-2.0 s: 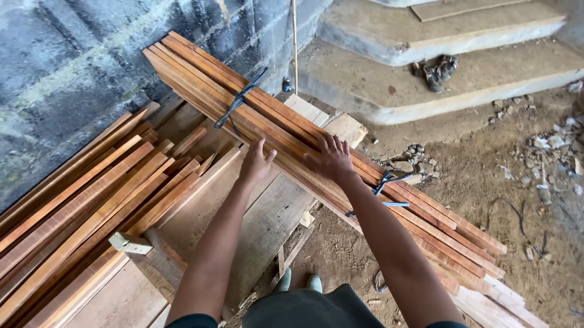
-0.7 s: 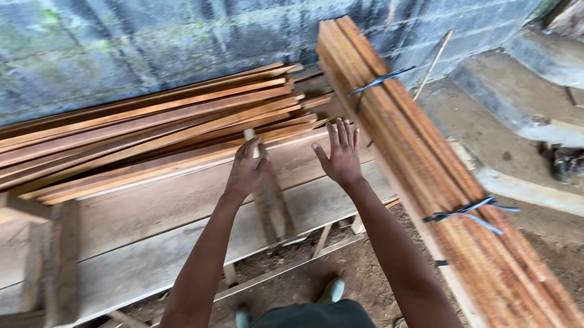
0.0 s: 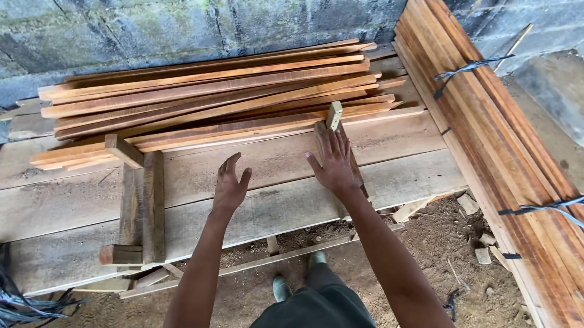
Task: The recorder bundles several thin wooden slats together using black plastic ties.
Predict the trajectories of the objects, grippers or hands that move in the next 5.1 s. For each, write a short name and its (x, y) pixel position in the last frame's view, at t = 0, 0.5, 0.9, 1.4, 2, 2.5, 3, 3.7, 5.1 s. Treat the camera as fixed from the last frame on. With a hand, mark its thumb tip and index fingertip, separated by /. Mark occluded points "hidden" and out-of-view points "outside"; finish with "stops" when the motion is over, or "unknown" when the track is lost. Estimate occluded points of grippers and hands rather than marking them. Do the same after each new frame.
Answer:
light orange wooden slat: (228, 109) (228, 109) (228, 109) (228, 109) (228, 109) (245, 147) (248, 146) (242, 146) (249, 139)
left hand: (250, 171)/(241, 154) (212, 161)/(201, 147) (186, 160)/(177, 150) (180, 140)/(178, 132) (184, 130)/(181, 121) (187, 136)/(182, 129) (190, 136)/(180, 130) (197, 137)/(185, 136) (171, 143)/(154, 128)
right hand: (306, 154)/(320, 131) (284, 129)/(293, 110) (272, 123)/(279, 110) (277, 124)/(272, 112) (265, 115)/(271, 97) (265, 114)/(271, 97) (263, 115)/(275, 105) (266, 124)/(276, 113) (277, 112)/(284, 91)

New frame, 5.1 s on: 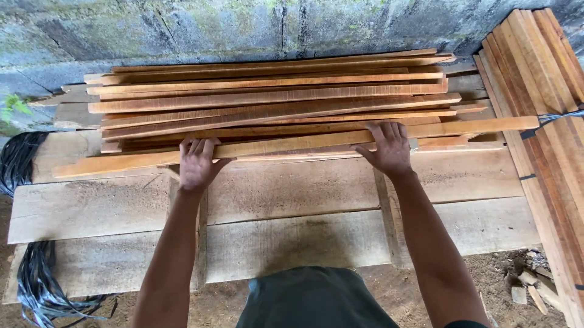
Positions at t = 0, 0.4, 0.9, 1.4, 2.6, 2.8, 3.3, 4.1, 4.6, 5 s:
light orange wooden slat: (294, 144) (290, 175) (290, 189) (288, 191) (291, 178) (288, 177) stops
left hand: (232, 159)/(219, 144) (241, 183)/(228, 170) (244, 201)/(233, 188) (243, 191)/(231, 193) (244, 180)/(235, 182) (243, 179)/(236, 181) (245, 180)/(236, 183) (242, 175)/(240, 167) (243, 161)/(233, 141) (241, 163)/(233, 146)
right hand: (354, 145)/(368, 125) (352, 179)/(360, 164) (339, 197)/(347, 180) (337, 190)/(347, 187) (333, 179)/(348, 172) (335, 176)/(347, 171) (336, 174)/(346, 172) (338, 170)/(349, 159) (330, 158)/(340, 139) (329, 157)/(339, 140)

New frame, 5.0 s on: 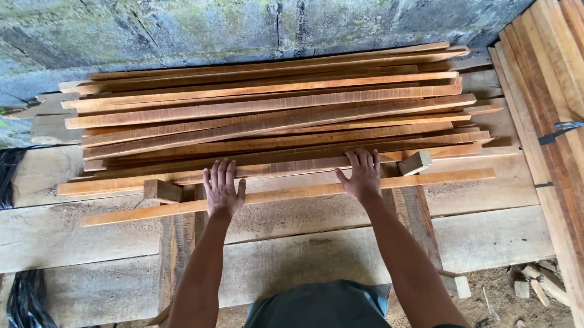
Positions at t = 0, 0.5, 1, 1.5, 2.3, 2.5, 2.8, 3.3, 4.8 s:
orange-brown wooden slat: (274, 169) (274, 169) (274, 169) (271, 170) (278, 144) stops
left hand: (242, 180)/(233, 162) (241, 179)/(233, 161) (242, 181)/(234, 162) (242, 180)/(234, 162) (242, 161)/(231, 142) (239, 161)/(231, 144) (246, 177)/(235, 160) (247, 177)/(238, 168) (228, 141)/(220, 132)
right hand: (337, 171)/(348, 153) (338, 173)/(348, 155) (340, 172)/(348, 154) (338, 173)/(348, 155) (341, 148)/(349, 130) (342, 150)/(350, 132) (334, 167)/(342, 150) (338, 168)/(342, 157) (341, 130)/(344, 119)

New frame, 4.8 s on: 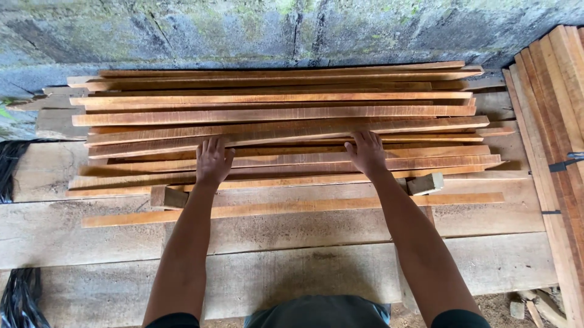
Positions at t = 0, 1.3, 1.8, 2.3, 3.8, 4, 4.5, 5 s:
brown wooden slat: (288, 134) (299, 167) (286, 196) (283, 203) (295, 210) (296, 204) (292, 208) (292, 210)
left hand: (233, 151)/(225, 142) (222, 169)/(214, 158) (224, 191)/(221, 184) (222, 205)/(223, 191) (233, 218)/(224, 204) (229, 208)/(222, 200) (240, 218)/(229, 203) (292, 208)/(281, 202)
right hand: (347, 145)/(352, 135) (380, 166)/(384, 159) (372, 206)/(370, 192) (370, 213)/(369, 203) (360, 212)/(364, 197) (360, 203)/(365, 194) (345, 213)/(353, 197) (316, 214)/(323, 200)

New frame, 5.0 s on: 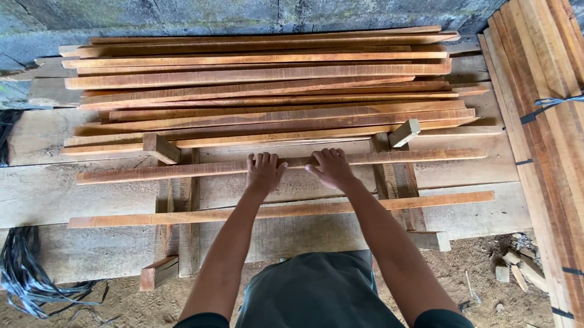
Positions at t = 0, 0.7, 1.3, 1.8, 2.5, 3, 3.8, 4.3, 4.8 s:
light orange wooden slat: (285, 211) (285, 211) (285, 211) (288, 218) (285, 186) (286, 181) (285, 154) stops
left hand: (285, 164)/(275, 161) (241, 169)/(227, 163) (233, 195)/(228, 188) (255, 229)/(243, 218) (237, 199)/(242, 182) (229, 191)/(222, 184) (215, 167)/(213, 153) (217, 170)/(215, 159) (220, 167)/(212, 149)
right hand: (308, 167)/(314, 156) (340, 162)/(352, 146) (346, 192)/(359, 161) (343, 227)/(348, 211) (343, 191)/(346, 174) (347, 178)/(350, 171) (354, 156)/(355, 141) (354, 159)/(355, 148) (354, 158)/(359, 143)

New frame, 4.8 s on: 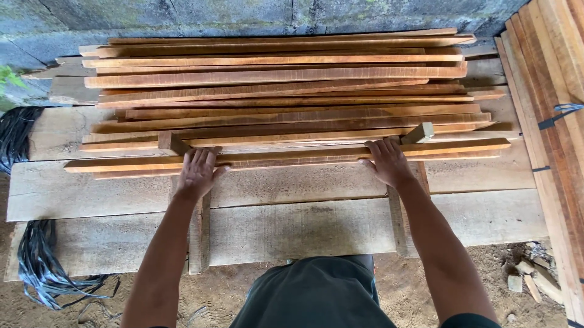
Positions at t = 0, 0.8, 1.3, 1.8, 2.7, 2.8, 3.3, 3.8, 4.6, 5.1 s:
reddish-brown wooden slat: (289, 127) (289, 127) (289, 127) (289, 127) (289, 127) (289, 127) (289, 127) (284, 131) (286, 133) (280, 118)
orange-brown wooden slat: (287, 117) (287, 117) (287, 117) (287, 117) (282, 117) (282, 118) (281, 107) (283, 101) stops
left hand: (227, 167)/(218, 149) (260, 169)/(248, 161) (259, 164)/(247, 164) (236, 130)/(241, 145) (242, 131)/(226, 117) (243, 132)/(227, 118) (242, 133)/(235, 112) (248, 137)/(235, 127) (251, 146)/(240, 129) (233, 115)/(226, 105)
right hand: (361, 160)/(366, 145) (338, 166)/(348, 157) (335, 157)/(349, 159) (347, 137)/(353, 140) (341, 130)/(350, 114) (340, 131)/(352, 112) (341, 131)/(351, 109) (338, 133)/(351, 118) (339, 142)/(350, 125) (360, 126)/(362, 111)

